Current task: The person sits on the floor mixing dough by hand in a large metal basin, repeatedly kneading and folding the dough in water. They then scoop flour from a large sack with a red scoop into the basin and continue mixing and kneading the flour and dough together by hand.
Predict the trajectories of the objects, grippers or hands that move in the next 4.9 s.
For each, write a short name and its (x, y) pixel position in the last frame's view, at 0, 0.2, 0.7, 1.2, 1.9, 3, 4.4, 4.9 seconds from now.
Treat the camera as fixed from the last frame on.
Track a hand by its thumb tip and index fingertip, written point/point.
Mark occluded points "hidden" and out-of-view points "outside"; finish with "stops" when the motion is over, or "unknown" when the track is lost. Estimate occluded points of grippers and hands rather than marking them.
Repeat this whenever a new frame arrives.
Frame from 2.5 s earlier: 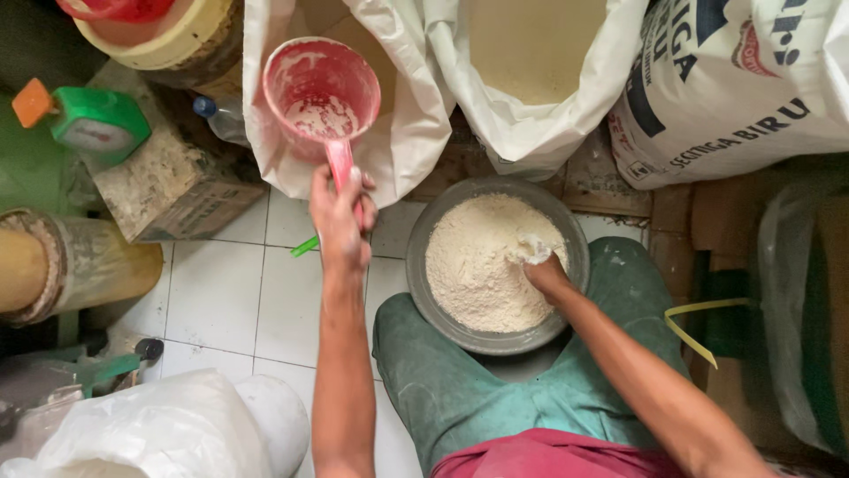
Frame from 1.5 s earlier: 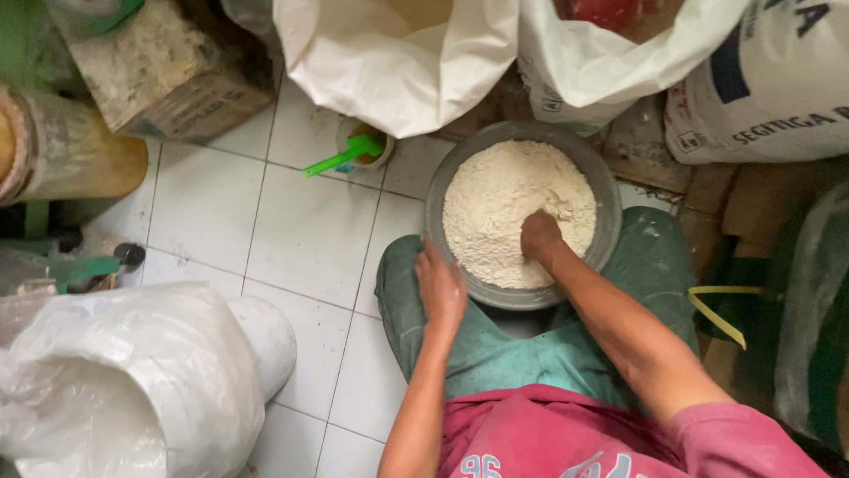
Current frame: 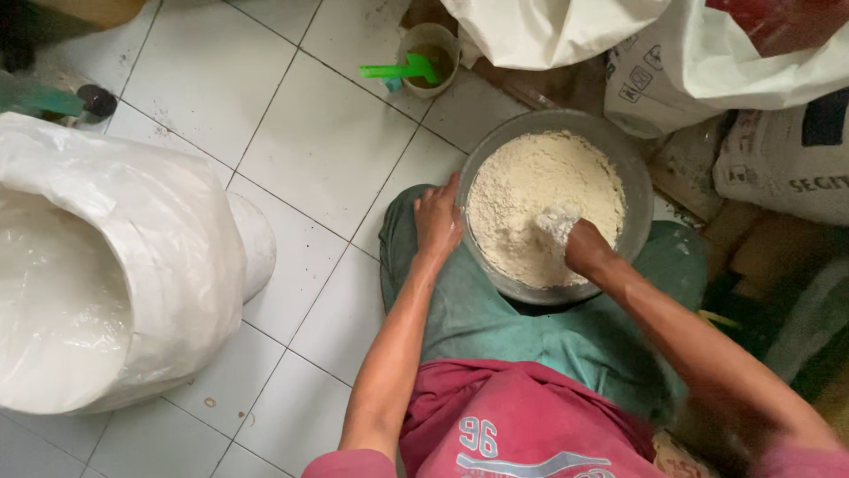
left hand: (457, 211)/(455, 173) (457, 213)/(455, 174) (456, 207)/(454, 169) (457, 216)/(453, 177) (456, 190)/(455, 164) (451, 206)/(447, 180) (461, 170)/(471, 145) (450, 205)/(446, 184)
right hand: (555, 235)/(537, 222) (542, 221)/(519, 208) (520, 220)/(526, 220) (544, 203)/(545, 202) (560, 252)/(562, 252) (546, 219)/(553, 220) (544, 252)/(551, 247) (519, 231)/(520, 229)

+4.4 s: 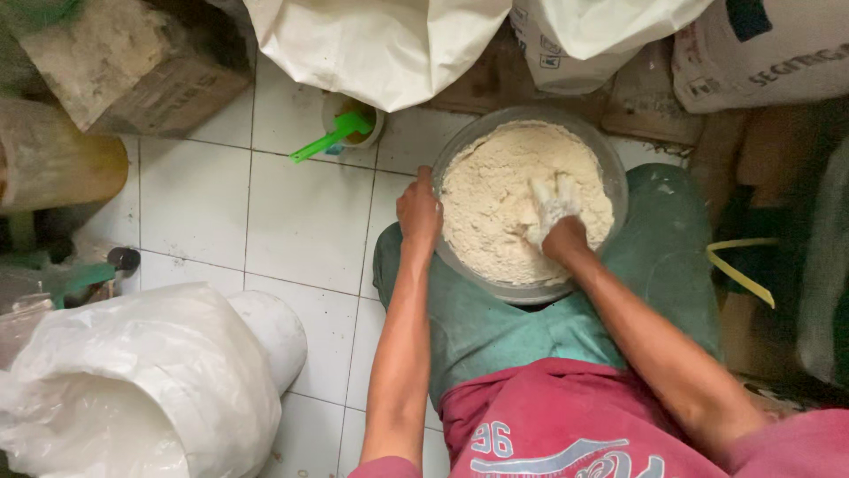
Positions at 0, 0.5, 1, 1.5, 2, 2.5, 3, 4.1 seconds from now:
large gray basin: (529, 206) (526, 205) (526, 184) (519, 177) (514, 184) (526, 187) (524, 200) (534, 201)
floury dough: (524, 203) (522, 200) (530, 183) (522, 179) (515, 181) (530, 190) (523, 199) (534, 202)
left hand: (427, 191)/(426, 165) (433, 225)/(423, 207) (438, 130)/(440, 105) (433, 222)/(412, 180) (424, 136)/(425, 121) (430, 175)/(426, 162) (430, 158)/(432, 148) (440, 198)/(438, 185)
right hand: (543, 230)/(550, 223) (512, 221)/(513, 218) (539, 206)/(541, 206) (542, 224)/(531, 218) (514, 221)/(517, 215) (537, 198)/(542, 195) (522, 218)/(520, 209) (540, 234)/(521, 226)

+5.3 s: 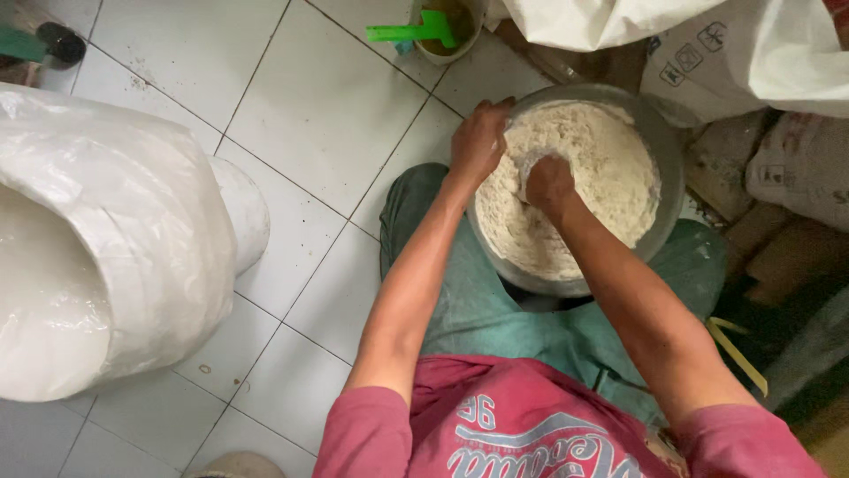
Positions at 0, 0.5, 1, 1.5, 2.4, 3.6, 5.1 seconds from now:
left hand: (503, 115)/(515, 95) (472, 174)/(476, 150) (533, 94)/(538, 82) (476, 168)/(483, 142) (477, 166)/(488, 138) (530, 101)/(537, 92) (487, 148)/(496, 125)
right hand: (532, 185)/(532, 179) (577, 221)/(576, 217) (556, 185)/(563, 189) (553, 200)/(554, 197) (556, 187)/(539, 173) (584, 204)/(594, 211) (534, 196)/(538, 192)

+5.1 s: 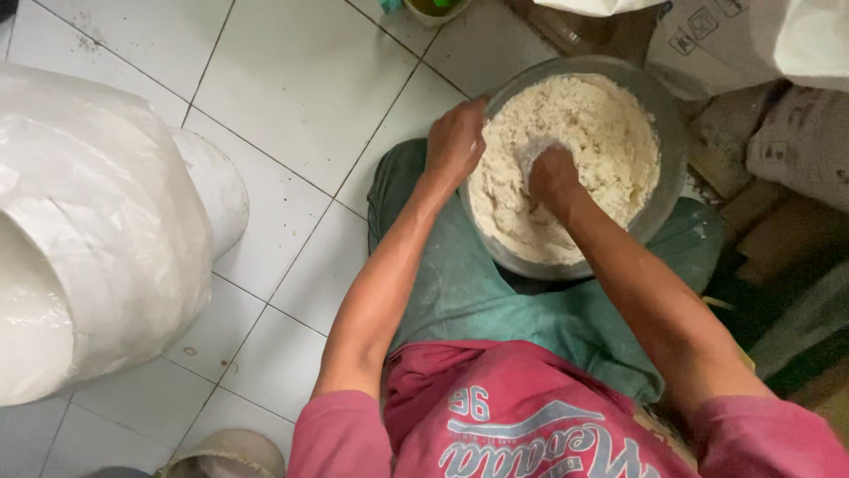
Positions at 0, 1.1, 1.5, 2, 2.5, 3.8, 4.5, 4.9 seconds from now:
left hand: (480, 118)/(491, 92) (514, 87)/(511, 90) (477, 141)/(474, 147) (482, 130)/(477, 133) (476, 133)/(473, 136) (472, 152)/(473, 126) (525, 78)/(531, 71) (478, 131)/(484, 110)
right hand: (528, 170)/(532, 165) (571, 207)/(560, 185) (537, 177)/(541, 174) (570, 215)/(570, 213) (558, 165)/(565, 167) (552, 231)/(531, 199) (562, 217)/(543, 196) (581, 168)/(592, 179)

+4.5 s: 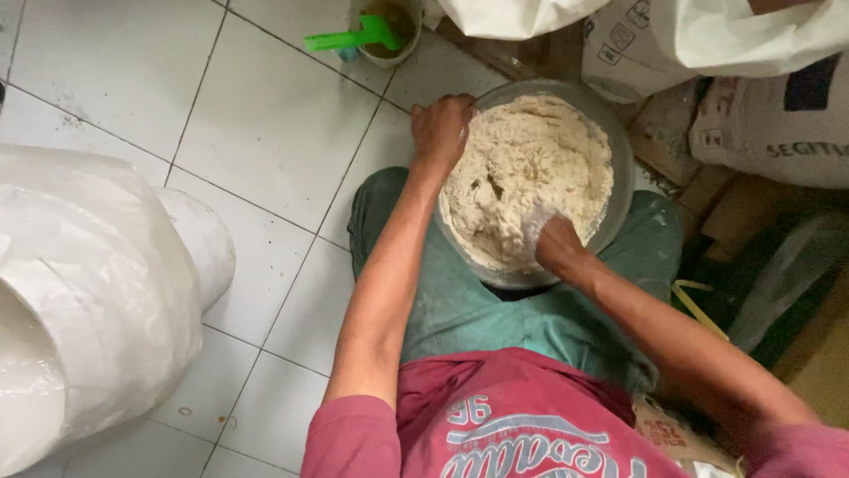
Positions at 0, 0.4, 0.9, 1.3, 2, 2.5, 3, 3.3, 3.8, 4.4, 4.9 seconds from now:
left hand: (475, 103)/(480, 97) (442, 156)/(444, 137) (450, 141)/(451, 136) (449, 151)/(447, 153) (449, 151)/(450, 142) (449, 142)/(452, 137) (447, 159)/(448, 158) (447, 143)/(446, 138) (447, 155)/(445, 149) (446, 143)/(444, 142) (444, 139)/(443, 132)
right hand: (532, 224)/(511, 207) (543, 177)/(555, 186) (526, 230)/(498, 209) (502, 184)/(507, 184) (535, 183)/(542, 182) (527, 237)/(512, 208) (509, 211)/(515, 208) (517, 213)/(512, 209) (485, 211)/(485, 205) (547, 222)/(551, 225) (498, 187)/(506, 186)

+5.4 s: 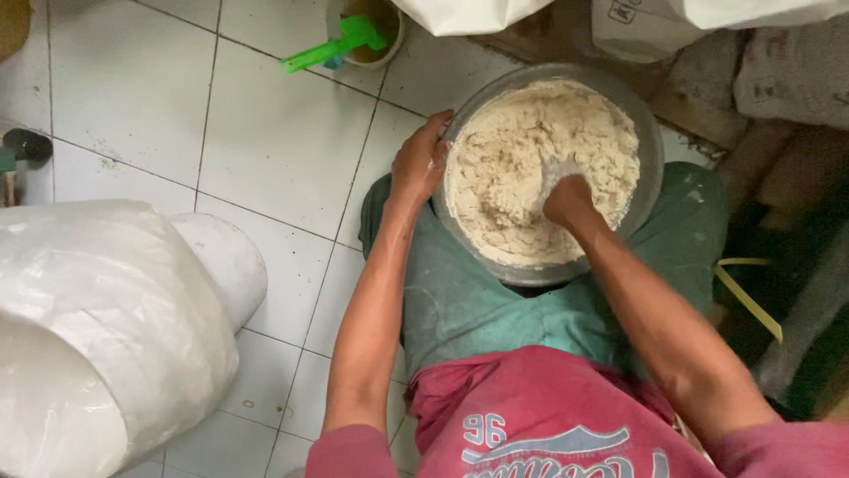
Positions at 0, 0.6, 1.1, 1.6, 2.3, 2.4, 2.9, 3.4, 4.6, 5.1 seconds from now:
left hand: (450, 139)/(450, 111) (434, 139)/(433, 110) (439, 163)/(447, 130) (453, 139)/(462, 109) (451, 152)/(458, 122) (452, 141)/(459, 110) (454, 143)/(461, 116) (454, 145)/(462, 117) (458, 137)/(465, 115) (454, 157)/(458, 133)
right hand: (544, 195)/(554, 195) (538, 206)/(533, 202) (529, 182)/(535, 179) (535, 233)/(538, 214) (551, 183)/(557, 161) (551, 196)/(555, 172) (504, 245)/(493, 223) (502, 201)/(495, 199) (533, 225)/(531, 221) (548, 176)/(554, 176)

